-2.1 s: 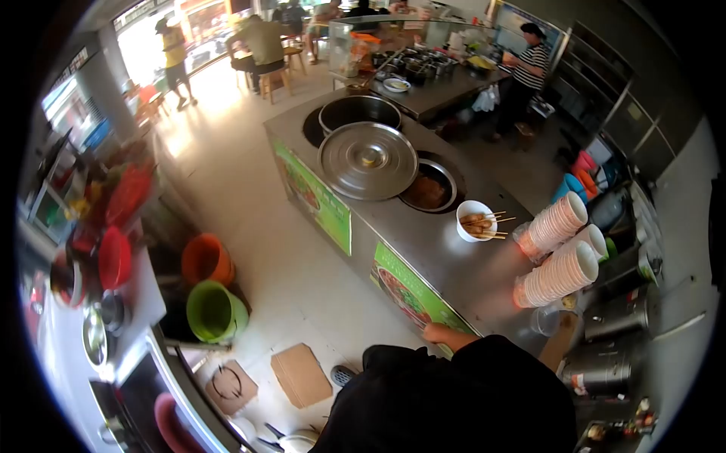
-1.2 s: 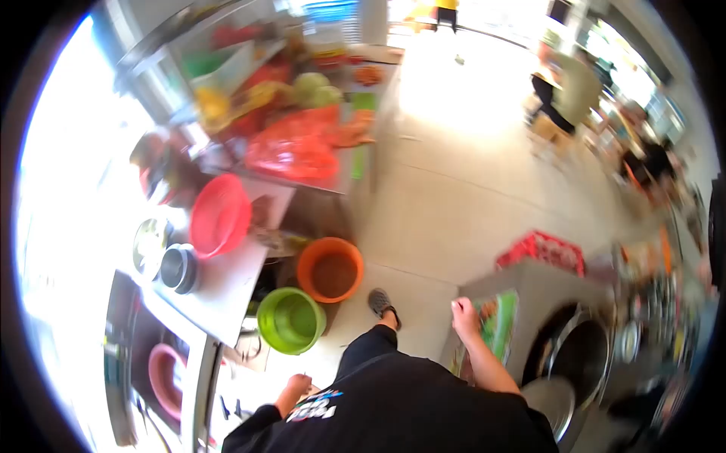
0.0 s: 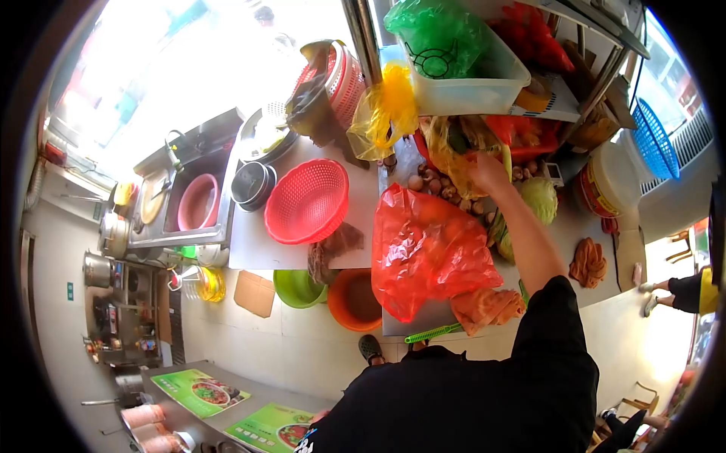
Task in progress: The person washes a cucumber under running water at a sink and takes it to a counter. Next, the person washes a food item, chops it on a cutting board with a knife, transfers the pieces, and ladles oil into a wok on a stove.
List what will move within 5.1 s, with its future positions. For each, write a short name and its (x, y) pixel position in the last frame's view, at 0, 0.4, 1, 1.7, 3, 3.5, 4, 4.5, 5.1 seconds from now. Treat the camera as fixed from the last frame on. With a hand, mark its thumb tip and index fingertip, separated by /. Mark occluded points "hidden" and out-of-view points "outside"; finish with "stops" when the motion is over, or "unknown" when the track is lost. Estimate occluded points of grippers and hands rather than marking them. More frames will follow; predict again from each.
long green cucumber: hidden hidden (552, 193) (213, 364) (157, 321) (163, 263) (192, 222) (212, 213) (211, 221)
left hand: (331, 408)/(331, 408) (326, 391)/(328, 389) (321, 396)/(325, 400) (218, 374)/(207, 364) (159, 327)/(155, 322) (162, 268)/(166, 265) (190, 211)/(196, 217) (210, 201)/(218, 202) (205, 203)/(209, 212)
right hand: (467, 164)/(475, 157) (450, 139)/(462, 141) (582, 264)/(595, 245) (215, 336)/(220, 339) (166, 298)/(168, 299) (229, 212)/(232, 211) (225, 141)/(226, 140) (212, 202)/(216, 204) (220, 182)/(224, 187)

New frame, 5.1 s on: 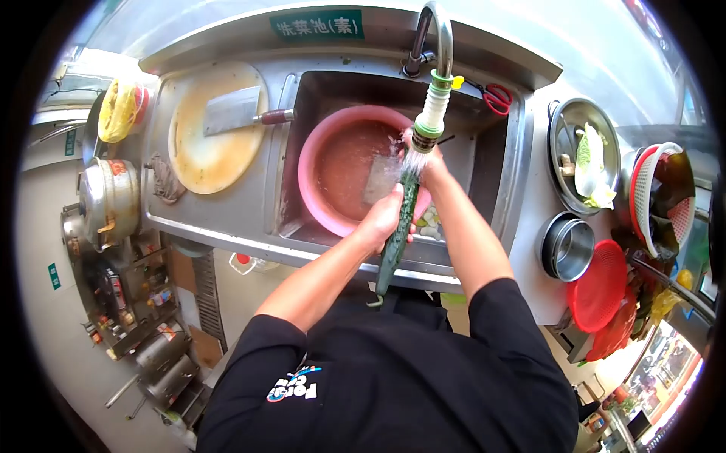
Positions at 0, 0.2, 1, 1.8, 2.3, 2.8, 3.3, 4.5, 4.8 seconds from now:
long green cucumber: (403, 215) (403, 213) (420, 170) (428, 199) (366, 135) (352, 133) (375, 149) (394, 209) (371, 206)
small cucumber stem end: hidden hidden hidden hidden hidden hidden (427, 196) (451, 54) (446, 97)
metal faucet handle: (427, 59) (427, 59) (427, 59) (427, 59) (427, 59) (427, 59) (427, 59) (429, 69) (427, 77)
left hand: (398, 180)/(414, 204) (397, 179)/(413, 200) (429, 143)/(428, 148) (400, 137)/(403, 144) (370, 123)/(369, 121) (369, 122)/(364, 125) (383, 128)/(383, 140) (403, 194)/(407, 203) (378, 213)/(364, 198)
right hand: (406, 126)/(403, 132) (402, 131)/(401, 132) (432, 182)/(426, 201) (449, 247)/(458, 229) (419, 195)/(419, 188) (412, 194)/(413, 191) (425, 197)/(418, 183) (451, 52)/(443, 51) (493, 92)/(484, 86)

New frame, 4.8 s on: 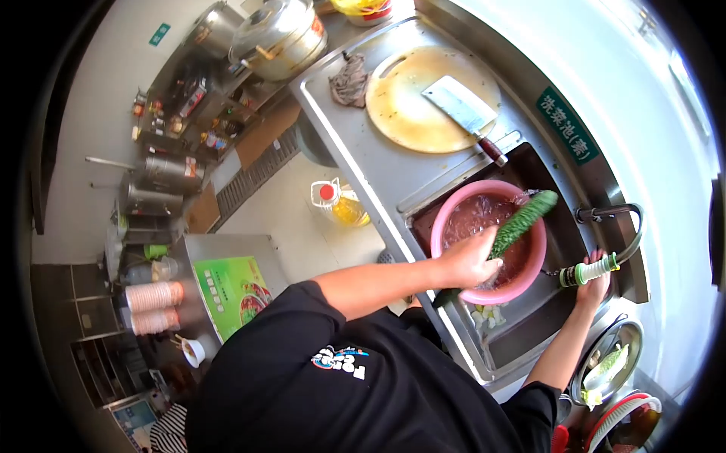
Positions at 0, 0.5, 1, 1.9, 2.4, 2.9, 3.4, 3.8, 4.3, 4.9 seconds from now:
long green cucumber: (497, 243) (436, 206) (326, 140) (409, 84) (443, 132) (206, 255) (217, 350) (220, 337) (145, 298) (146, 255)
small cucumber stem end: (588, 231) (537, 269) (418, 112) (340, 90) (340, 90) hidden hidden hidden hidden hidden
left hand: (499, 252)/(496, 234) (444, 216)/(447, 190) (333, 137)/(338, 136) (367, 90)/(375, 83) (372, 158)/(370, 159) (201, 254)/(210, 249) (210, 347)/(216, 348) (214, 339)/(222, 339) (143, 287)/(150, 295) (142, 251)/(150, 259)
right hand: (605, 255)/(603, 246) (537, 270)/(541, 263) (433, 111)/(433, 114) (429, 94)/(433, 86) (431, 140)/(441, 132) (233, 184)/(232, 179) (285, 149)/(289, 146) (270, 134)/(274, 131) (235, 142)/(237, 142) (195, 171)/(196, 170)

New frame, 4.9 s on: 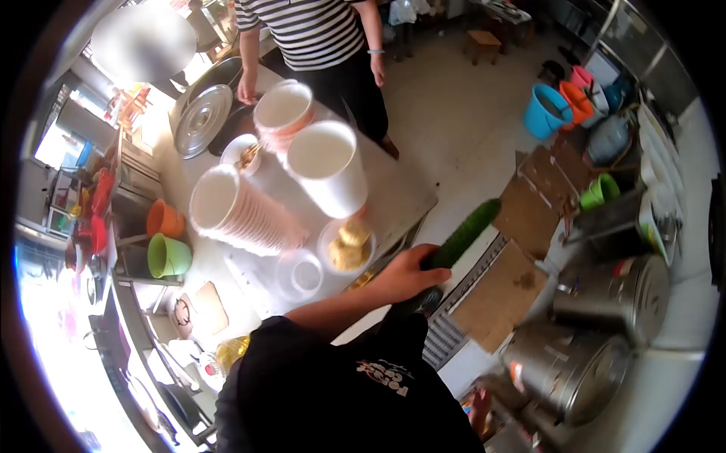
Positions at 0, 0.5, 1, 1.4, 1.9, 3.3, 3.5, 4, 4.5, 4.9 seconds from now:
long green cucumber: (445, 256) (502, 127) (511, 72) (509, 31) outside outside outside outside hidden hidden
left hand: (451, 267)/(441, 244) (501, 121)/(499, 127) (507, 68)/(506, 74) (508, 31)/(505, 36) (465, 25)/(460, 29) (470, 28)/(472, 34) (477, 35)/(479, 39) (490, 49)/(490, 53) (525, 92)/(524, 95) (540, 85)/(541, 90)
right hand: (477, 385)/(479, 384) (536, 312)/(535, 320) (572, 166)/(572, 171) (531, 51)/(527, 55) (500, 7)/(497, 10) outside outside outside (451, 5)/(442, 4) (431, 40)/(420, 43)

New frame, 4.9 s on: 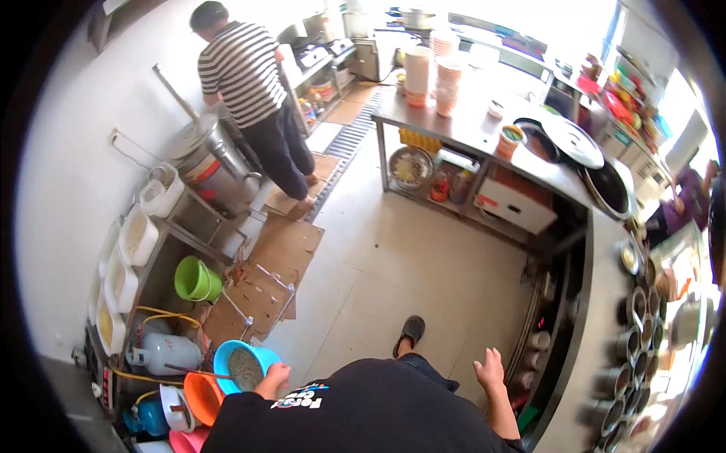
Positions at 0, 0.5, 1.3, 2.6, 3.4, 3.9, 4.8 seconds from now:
left hand: (291, 366)/(290, 364) (312, 331)/(312, 333) (323, 192)/(323, 195) (334, 103)/(334, 108) (325, 67)/(323, 73) (316, 66)/(322, 71) (326, 70)/(330, 74)
right hand: (475, 362)/(488, 347) (421, 225)/(422, 214) (409, 166)/(411, 162) (387, 94)/(389, 96) (432, 90)/(434, 95) stops

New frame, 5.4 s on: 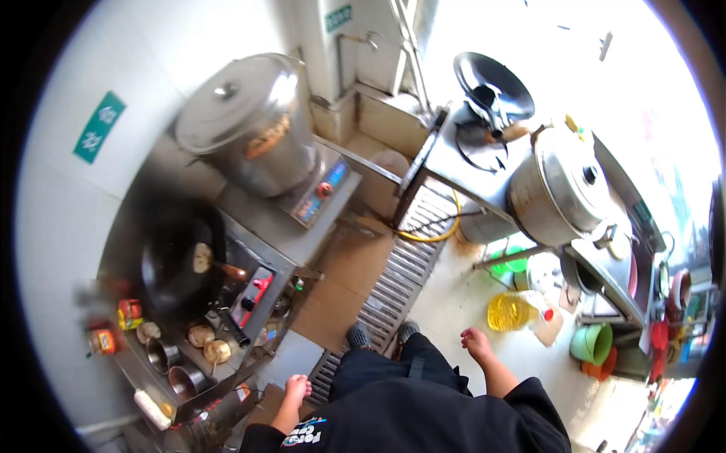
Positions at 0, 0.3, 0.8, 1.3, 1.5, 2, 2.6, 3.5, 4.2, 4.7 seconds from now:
yellow piece of fried tofu: hidden hidden hidden hidden hidden hidden hidden outside outside (611, 425)
left hand: (304, 374)/(308, 378) (302, 384)/(303, 384) (369, 437)/(370, 438) (365, 414)/(339, 416) (348, 406)/(334, 408) (437, 407)/(419, 427) (410, 407)/(401, 411) outside outside (618, 417)/(606, 425)
right hand: (462, 333)/(461, 336) (452, 325)/(455, 326) (458, 284)/(459, 277) (418, 270)/(410, 264) (392, 274)/(386, 270) (367, 279)/(361, 277) (386, 267)/(380, 266) (396, 302)/(391, 299) (401, 335)/(400, 332) (407, 410)/(409, 409)

